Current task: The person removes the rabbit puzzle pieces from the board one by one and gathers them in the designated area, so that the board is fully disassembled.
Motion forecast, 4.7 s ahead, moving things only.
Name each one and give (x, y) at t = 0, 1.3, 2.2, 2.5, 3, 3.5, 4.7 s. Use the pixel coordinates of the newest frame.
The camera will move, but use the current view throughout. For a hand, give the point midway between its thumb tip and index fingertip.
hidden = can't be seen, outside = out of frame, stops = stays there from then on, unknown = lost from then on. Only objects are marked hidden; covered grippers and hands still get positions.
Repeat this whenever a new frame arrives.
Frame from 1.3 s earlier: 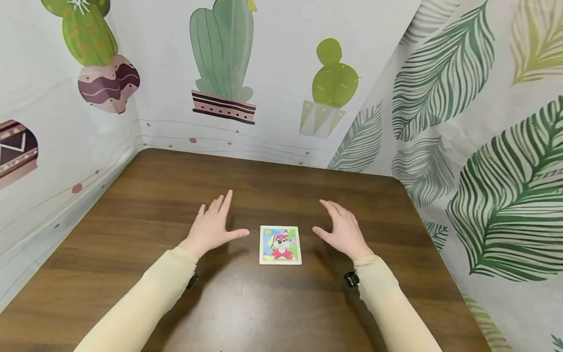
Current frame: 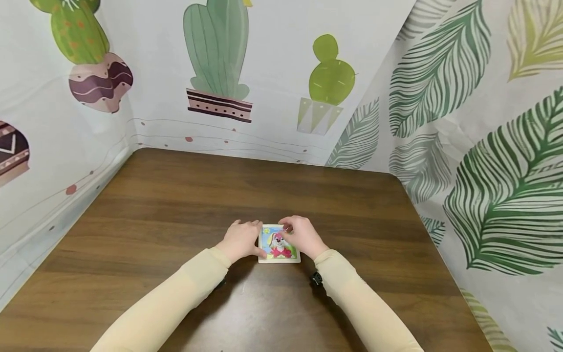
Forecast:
right hand: (280, 230) (263, 234) stops

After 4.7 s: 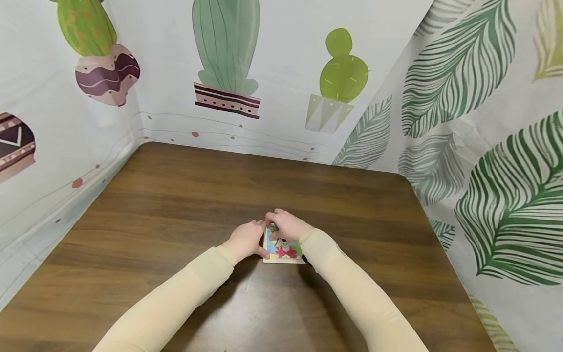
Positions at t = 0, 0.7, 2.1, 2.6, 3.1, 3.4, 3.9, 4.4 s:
blue and green corner puzzle piece: (274, 228) (273, 229) (281, 226) (301, 229) (315, 230) stops
left hand: (269, 241) (269, 241) (268, 254) stops
right hand: (269, 234) (271, 228) (282, 221) (303, 223) (316, 225) stops

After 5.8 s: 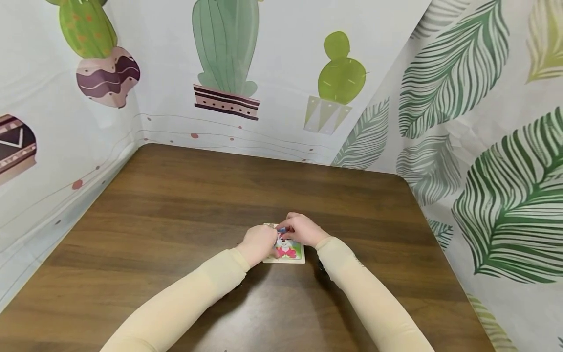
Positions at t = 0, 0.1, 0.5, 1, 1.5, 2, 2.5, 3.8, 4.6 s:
blue and pink edge puzzle piece: (282, 231) (282, 231) (282, 230) (282, 231) (282, 229) (283, 229) (284, 229) (322, 226) (337, 231)
right hand: (280, 235) (279, 236) (279, 235) (280, 234) (280, 233) (282, 233) (284, 227) (321, 222) (337, 228)

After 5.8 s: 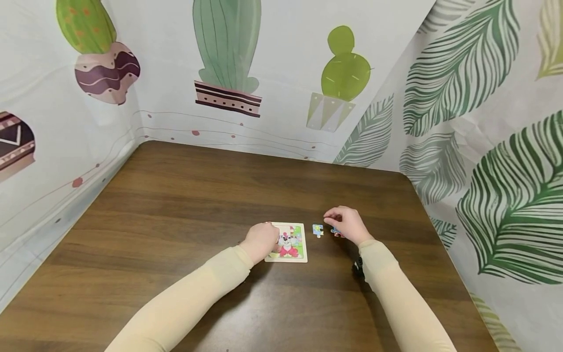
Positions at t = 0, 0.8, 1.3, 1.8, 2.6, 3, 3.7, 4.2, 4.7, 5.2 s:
green corner puzzle piece: (296, 231) (296, 231) (296, 231) (298, 231) (297, 230) (299, 229) (300, 227) (317, 226) (338, 229) (353, 233)
right hand: (326, 220) (295, 235) (295, 235) (294, 234) (294, 236) (294, 232) (301, 222) (317, 221) (338, 223) (354, 227)

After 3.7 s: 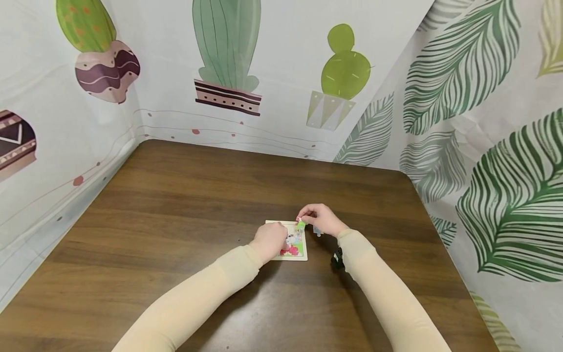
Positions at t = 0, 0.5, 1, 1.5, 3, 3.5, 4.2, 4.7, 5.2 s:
green corner puzzle piece: (300, 226) (317, 225) (338, 227) (353, 231) hidden (358, 234) stops
left hand: (286, 246) (285, 247) (286, 247) (285, 248) (286, 248) (287, 246) (279, 251) (270, 251) (271, 250)
right hand: (301, 220) (317, 219) (338, 221) (354, 225) (324, 221) (294, 229) (281, 234) (272, 240) (273, 239)

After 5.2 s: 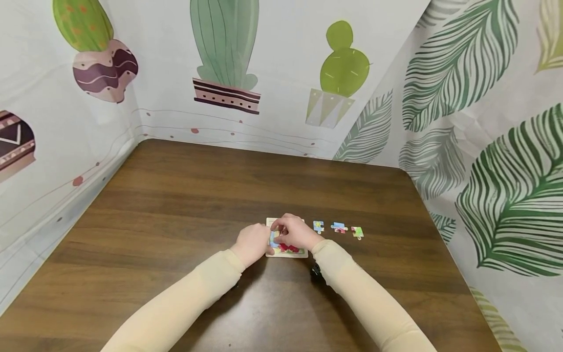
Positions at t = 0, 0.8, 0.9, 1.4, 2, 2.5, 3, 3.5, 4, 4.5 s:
blue and yellow edge puzzle piece: (275, 237) (277, 237) (277, 237) (279, 235) (290, 232) (319, 239) (321, 242) (322, 244) (322, 244) hidden
right hand: (273, 237) (275, 231) (275, 231) (275, 230) (289, 227) (315, 236) (318, 236) (318, 237) (309, 228) (285, 234)

